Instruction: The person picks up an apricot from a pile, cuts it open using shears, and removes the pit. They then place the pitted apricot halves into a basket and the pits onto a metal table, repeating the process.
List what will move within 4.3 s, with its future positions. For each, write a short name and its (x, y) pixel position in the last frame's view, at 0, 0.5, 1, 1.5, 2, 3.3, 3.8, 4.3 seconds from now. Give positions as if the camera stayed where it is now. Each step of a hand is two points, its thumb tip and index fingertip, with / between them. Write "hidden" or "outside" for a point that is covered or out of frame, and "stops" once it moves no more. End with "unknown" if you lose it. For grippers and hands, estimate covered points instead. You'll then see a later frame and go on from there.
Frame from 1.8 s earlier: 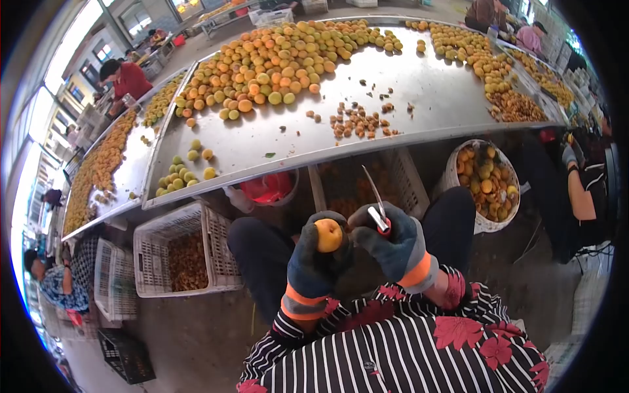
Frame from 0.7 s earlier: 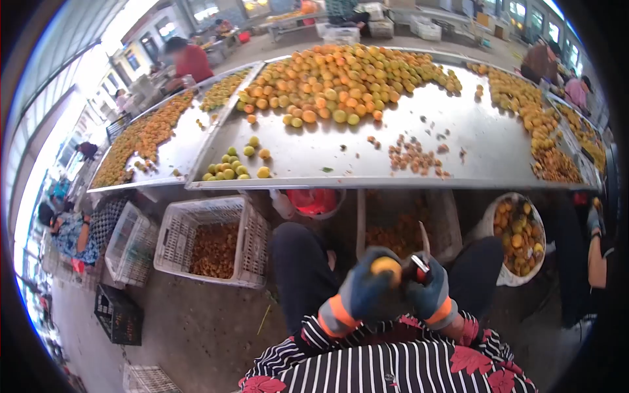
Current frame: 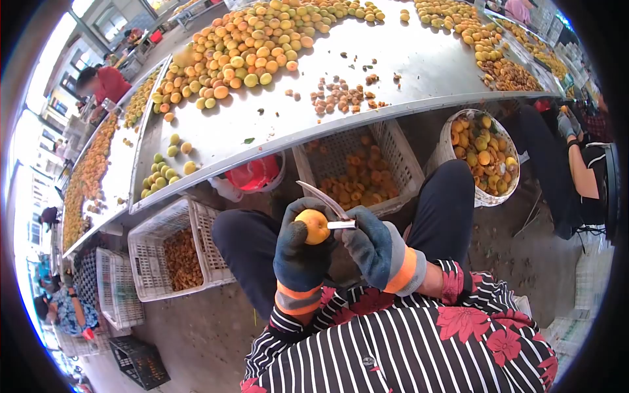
red-handled curved knife: (342, 218) (345, 219) (347, 212) (338, 242) (346, 225) (347, 235) (355, 234) (358, 235)
yellow-orange apricot: (312, 226) (323, 224) (327, 221) (313, 218) (315, 209) (330, 223) (340, 219) (341, 218)
left hand: (296, 229)/(313, 206) (314, 227)/(326, 207) (323, 219)/(327, 207) (299, 220)/(324, 209) (293, 210)/(318, 196) (333, 225)/(324, 193) (337, 218)/(336, 182) (341, 218)/(343, 191)
right hand: (345, 238)/(343, 227) (345, 240)/(345, 225) (342, 234)/(342, 222) (342, 269)/(335, 257) (346, 242)/(343, 228) (347, 259)/(344, 232) (349, 254)/(348, 226) (352, 257)/(349, 233)

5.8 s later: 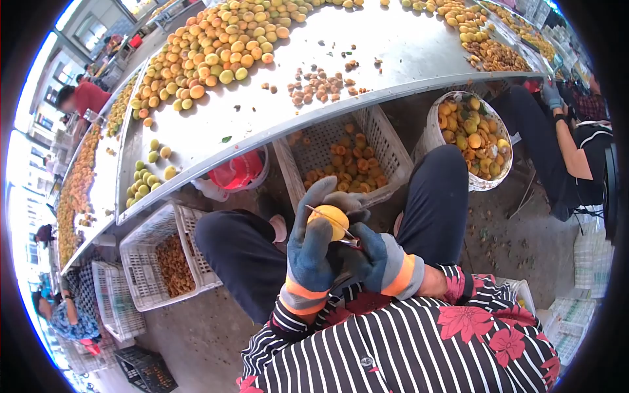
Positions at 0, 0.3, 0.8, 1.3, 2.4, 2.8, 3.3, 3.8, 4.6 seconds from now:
red-handled curved knife: (349, 236) (350, 233) (368, 196) (375, 203) (371, 151) (366, 158) (365, 178) (366, 174) (419, 130)
yellow-orange apricot: (327, 222) (324, 221) (352, 239) (353, 234) (353, 186) (358, 195) (351, 211) (348, 203) (350, 198)
left hand: (326, 226)/(328, 180) (343, 226)/(302, 168) (370, 242)/(340, 196) (364, 255)/(348, 197) (321, 170)/(328, 162) (346, 180)/(355, 168) (337, 190)/(349, 170) (334, 190)/(347, 178) (331, 181)/(349, 179)
right hand: (349, 256)/(343, 234) (348, 255)/(344, 238) (361, 217)/(342, 209) (357, 226)/(362, 215) (364, 158)/(353, 170) (358, 167)/(355, 173) (348, 194)/(354, 190) (348, 189)/(346, 181) (381, 137)/(381, 139)

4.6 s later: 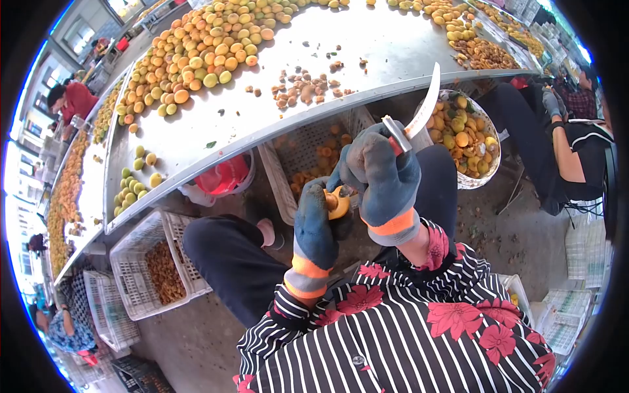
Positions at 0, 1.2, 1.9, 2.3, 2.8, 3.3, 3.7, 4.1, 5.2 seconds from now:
red-handled curved knife: (405, 135) (318, 67) (281, 60) (281, 68) (271, 43) (252, 52) (259, 66) (292, 71) (304, 86)
yellow-orange apricot: (336, 203) (296, 90) (279, 81) (279, 81) hidden hidden hidden hidden hidden
orange blushed apricot: (252, 61) (252, 61) (252, 61) (252, 61) (252, 61) (254, 59) (264, 88) (270, 94) (294, 99)
left hand: (316, 187)/(335, 184) (303, 88)/(299, 80) (288, 86)/(273, 66) (291, 86)/(281, 65) (320, 159)/(320, 139) (294, 115)/(295, 103) (255, 91)/(255, 82) (273, 90)/(271, 81) (284, 89)/(295, 93)
right hand: (366, 142)/(366, 144) (332, 37)/(323, 48) (281, 76)/(282, 64) (283, 75)/(281, 66) (268, 53)/(274, 48) (252, 60)/(256, 52) (258, 85)/(256, 78) (286, 81)/(286, 84) (296, 93)/(299, 93)

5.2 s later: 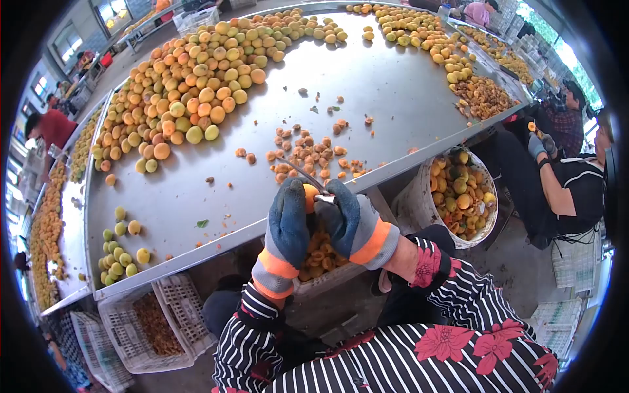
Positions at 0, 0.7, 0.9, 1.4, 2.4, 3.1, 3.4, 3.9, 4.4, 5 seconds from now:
red-handled curved knife: (325, 193) (310, 187) (306, 192) (308, 190) (309, 196) (312, 202) (311, 205) (316, 205) (314, 207) (315, 210)
orange blushed apricot: (308, 197) (272, 188) (275, 182) (281, 178) (283, 180) (290, 185) (284, 190) (293, 187) (291, 191) (289, 195)
left hand: (301, 195)/(312, 195) (279, 188)/(277, 176) (293, 186)/(281, 171) (254, 173)/(296, 173) (257, 173)/(301, 177) (282, 176)/(291, 147) (292, 187)/(277, 147) (288, 183)/(296, 157) (293, 190)/(286, 155) (300, 195)/(272, 151)
right hand: (318, 206)/(317, 197) (312, 191)/(307, 219) (303, 206)/(298, 198) (301, 205)/(301, 184) (299, 211)/(300, 179) (307, 216)/(304, 206) (310, 221)/(309, 211) (311, 221)/(310, 206) (312, 222)/(308, 210) (318, 225)/(317, 213)

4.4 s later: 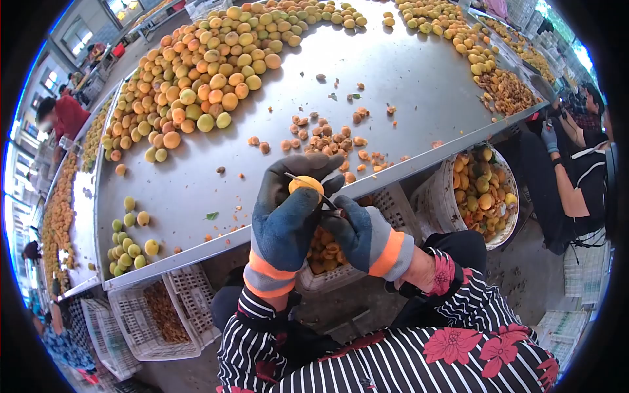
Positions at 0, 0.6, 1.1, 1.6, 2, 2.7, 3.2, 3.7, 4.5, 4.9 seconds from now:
red-handled curved knife: (331, 205) (332, 208) (338, 210) (336, 211) (334, 212) (361, 183) (349, 153) (360, 145) (357, 170) (338, 172)
orange blushed apricot: (306, 190) (303, 194) (307, 190) (304, 194) (300, 194) (311, 195) (288, 176) (305, 185) (334, 200) hidden
left hand: (308, 189)/(301, 148) (316, 195)/(285, 143) (314, 190)/(306, 145) (329, 195)/(280, 146) (326, 191)/(276, 145) (296, 187)/(307, 157) (293, 169)/(276, 129) (327, 168)/(324, 152) (324, 174)/(339, 158) (317, 177)/(326, 174)
right hand: (328, 223)/(325, 208) (335, 225)/(334, 210) (336, 229)/(331, 205) (336, 228)/(338, 206) (331, 229)/(326, 220) (345, 205)/(349, 191) (332, 173)/(342, 165) (340, 161)/(335, 158) (340, 183)/(342, 170) (334, 180)/(336, 162)

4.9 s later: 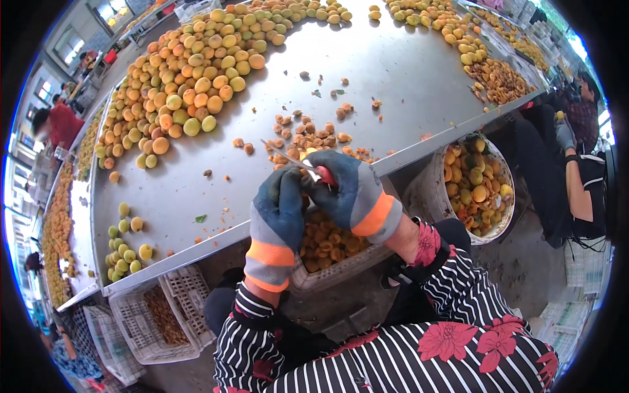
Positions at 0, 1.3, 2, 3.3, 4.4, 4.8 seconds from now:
red-handled curved knife: (313, 171) (337, 140) (325, 175) (348, 133) (352, 135) (347, 136)
orange blushed apricot: hidden (315, 178) (317, 202) hidden hidden hidden
left hand: (293, 176)/(303, 173) (323, 185)/(317, 162) (307, 179)/(316, 191) (315, 158)/(306, 144) (162, 164)/(143, 156) (146, 131)/(142, 133)
right hand: (310, 180)/(312, 161) (320, 163)/(318, 165) (323, 197)/(318, 169) (346, 145)/(350, 129) (352, 150)/(355, 143) (343, 149)/(348, 144)

